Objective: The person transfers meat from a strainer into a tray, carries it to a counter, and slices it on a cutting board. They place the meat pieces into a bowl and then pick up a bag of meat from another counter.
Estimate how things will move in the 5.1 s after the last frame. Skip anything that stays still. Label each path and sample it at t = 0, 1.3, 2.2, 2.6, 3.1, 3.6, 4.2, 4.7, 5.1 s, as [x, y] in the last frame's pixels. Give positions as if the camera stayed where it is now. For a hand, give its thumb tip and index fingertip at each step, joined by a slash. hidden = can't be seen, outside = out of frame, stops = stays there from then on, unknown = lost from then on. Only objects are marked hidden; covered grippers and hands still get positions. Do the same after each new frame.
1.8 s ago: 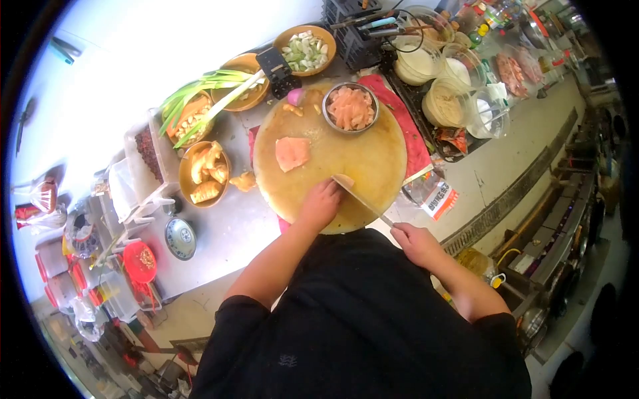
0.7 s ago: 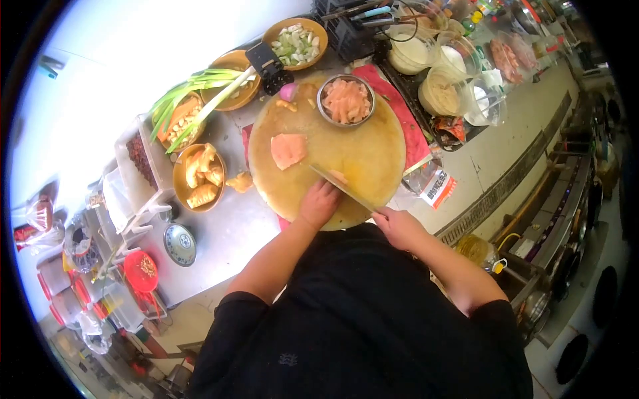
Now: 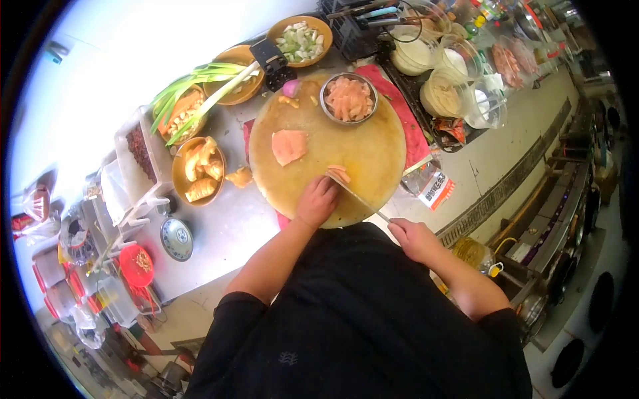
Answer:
steel cleaver: [357, 197] [352, 198] [360, 194] [338, 188] [362, 183] [352, 194] [365, 169] [362, 171] [331, 184]
raw meat slab: [290, 146] [290, 146] [290, 146] [290, 146] [290, 146] [291, 145] [319, 151] [315, 176] [313, 178]
pile of raw meat slices: [338, 171] [338, 171] [338, 171] [338, 171] [342, 157] [348, 153] stops
left hand: [335, 196]/[338, 184] [335, 196]/[338, 183] [334, 195]/[336, 186] [334, 195]/[336, 186] [332, 191]/[333, 181] [282, 144]/[270, 139] [309, 156]/[305, 140] [307, 182]/[303, 175] [302, 186]/[293, 180]
right hand: [391, 227]/[392, 225] [389, 230]/[390, 227] [396, 226]/[395, 223] [372, 216]/[375, 216] [397, 218]/[396, 218] [391, 222]/[389, 221] [396, 204]/[395, 213] [392, 203]/[392, 211] [368, 213]/[370, 214]

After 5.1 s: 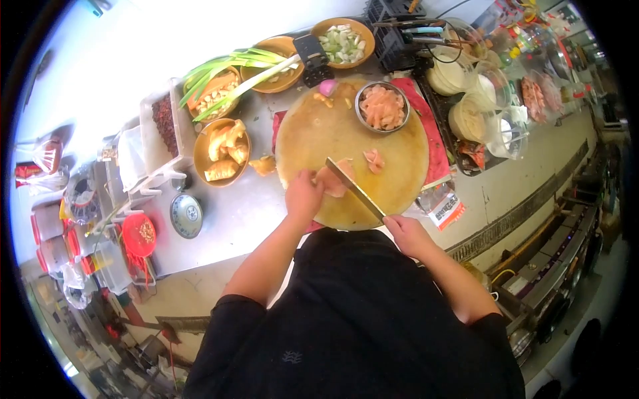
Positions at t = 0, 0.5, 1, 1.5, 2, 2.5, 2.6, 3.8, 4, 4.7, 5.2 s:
steel cleaver: [353, 187] [345, 191] [318, 169] [370, 202] [371, 203] [387, 193] [385, 186] [376, 200] [378, 191] [371, 197] [366, 201]
raw meat slab: [335, 179] [333, 176] [334, 175] [332, 186] [321, 167] [310, 148] stops
half slab of raw meat: hidden hidden [340, 170] [340, 170] [340, 170] [351, 183] [353, 182] [348, 184] stops
left hand: [323, 184]/[316, 177] [335, 194]/[334, 182] [334, 193]/[335, 181] [330, 193]/[328, 178] [324, 158]/[321, 143] [356, 182]/[345, 186] [357, 182]/[348, 189] [349, 200]/[351, 185] [349, 200]/[352, 184] [348, 201]/[349, 188] [346, 203]/[348, 189]
right hand: [386, 220]/[386, 222] [380, 220]/[384, 220] [351, 199]/[357, 202] [403, 234]/[403, 230] [406, 238]/[405, 234] [417, 236]/[414, 232] [417, 233]/[414, 229] [409, 230]/[410, 225] [411, 226]/[410, 221] [404, 225]/[404, 224] [405, 229]/[406, 225]

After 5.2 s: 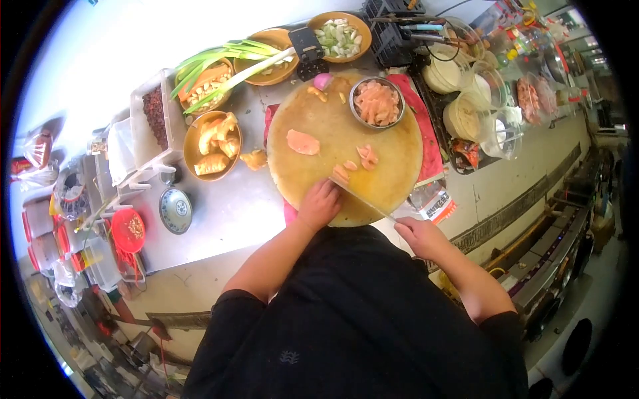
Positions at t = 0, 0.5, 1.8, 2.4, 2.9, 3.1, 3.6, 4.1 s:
steel cleaver: [359, 198] [358, 193] [357, 183] [336, 185] [363, 197] [353, 202] [361, 199] [338, 197]
right hand: [398, 227]/[399, 223] [395, 223]/[396, 220] [390, 216]/[392, 214] [373, 214]/[379, 215] [401, 225]/[401, 223] [388, 228]/[391, 227] [399, 229]/[400, 228] [372, 222]/[377, 223]

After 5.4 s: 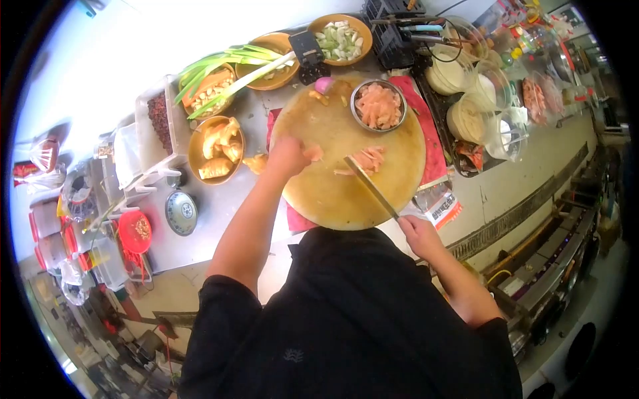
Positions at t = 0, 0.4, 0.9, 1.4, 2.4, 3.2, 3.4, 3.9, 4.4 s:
steel cleaver: [369, 184] [369, 183] [378, 175] [365, 193] [360, 197] [356, 199] [336, 185] [358, 201] [359, 201]
raw meat slab: [310, 154] [326, 182] [343, 182] [344, 177] [342, 182] [335, 184] stops
left hand: [313, 158]/[300, 153] [332, 180]/[320, 189] [343, 184]/[335, 188] [342, 192]/[344, 182] [342, 194]/[343, 182] [340, 195]/[340, 186] [338, 198]/[340, 186] [338, 198]/[337, 186] [337, 200]/[337, 190]
right hand: [399, 222]/[399, 222] [404, 220]/[402, 222] [405, 213]/[406, 218] [399, 231]/[403, 226] [394, 228]/[396, 226] [390, 228]/[393, 227] [370, 216]/[376, 217] [393, 233]/[395, 232] [392, 229]/[395, 228]

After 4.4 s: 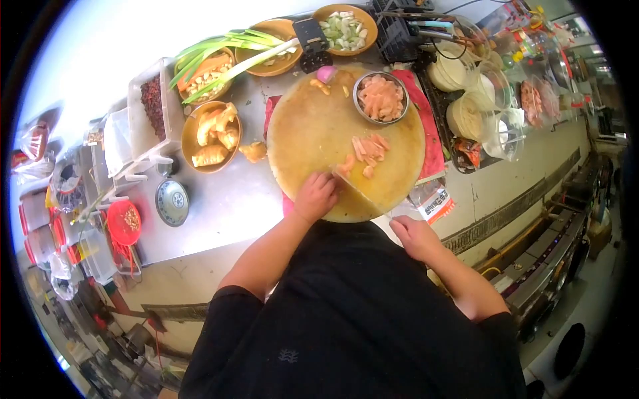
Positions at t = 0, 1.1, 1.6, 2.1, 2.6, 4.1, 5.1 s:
steel cleaver: [359, 194] [346, 188] [361, 190] [354, 198] [354, 198] [397, 160] [416, 171]
pile of raw meat slices: [368, 152] [368, 152] [368, 152] [368, 152] [368, 152] [384, 121] [382, 98]
left hand: [336, 192]/[337, 182] [334, 192]/[335, 179] [334, 189]/[334, 180] [330, 192]/[330, 186] [330, 194]/[331, 188] [395, 136]/[391, 118] [350, 98]/[344, 89]
right hand: [393, 223]/[395, 222] [378, 216]/[382, 218] [396, 225]/[397, 226] [391, 227]/[393, 226] [386, 225]/[391, 225] [420, 184]/[423, 217] [439, 217]/[441, 214]

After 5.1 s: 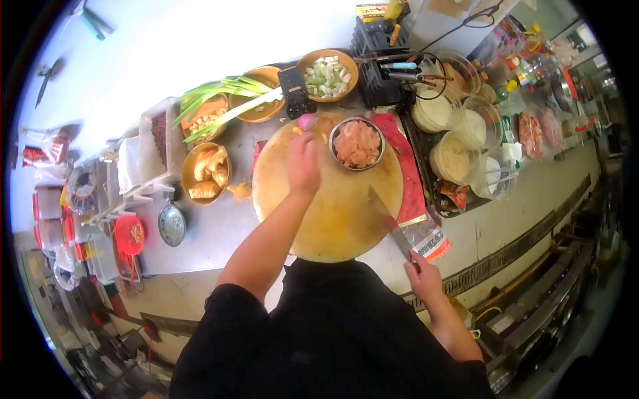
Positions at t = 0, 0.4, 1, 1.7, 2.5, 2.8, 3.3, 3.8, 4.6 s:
steel cleaver: [386, 216] [340, 203] [339, 201] [339, 201] hidden hidden hidden hidden hidden
left hand: [316, 148]/[313, 139] [275, 246]/[271, 240] [348, 274]/[348, 263] [419, 280]/[416, 270] [570, 241]/[568, 236] [550, 225]/[548, 219] [575, 206]/[573, 202] [584, 202]/[581, 200] [548, 135]/[546, 136]
right hand: [407, 262]/[412, 259] [371, 245]/[370, 227] [412, 315]/[420, 309] [462, 340]/[462, 339] [527, 308]/[524, 308] [560, 286]/[558, 287] [585, 260]/[583, 261] [586, 244]/[585, 243] [584, 203]/[584, 204]

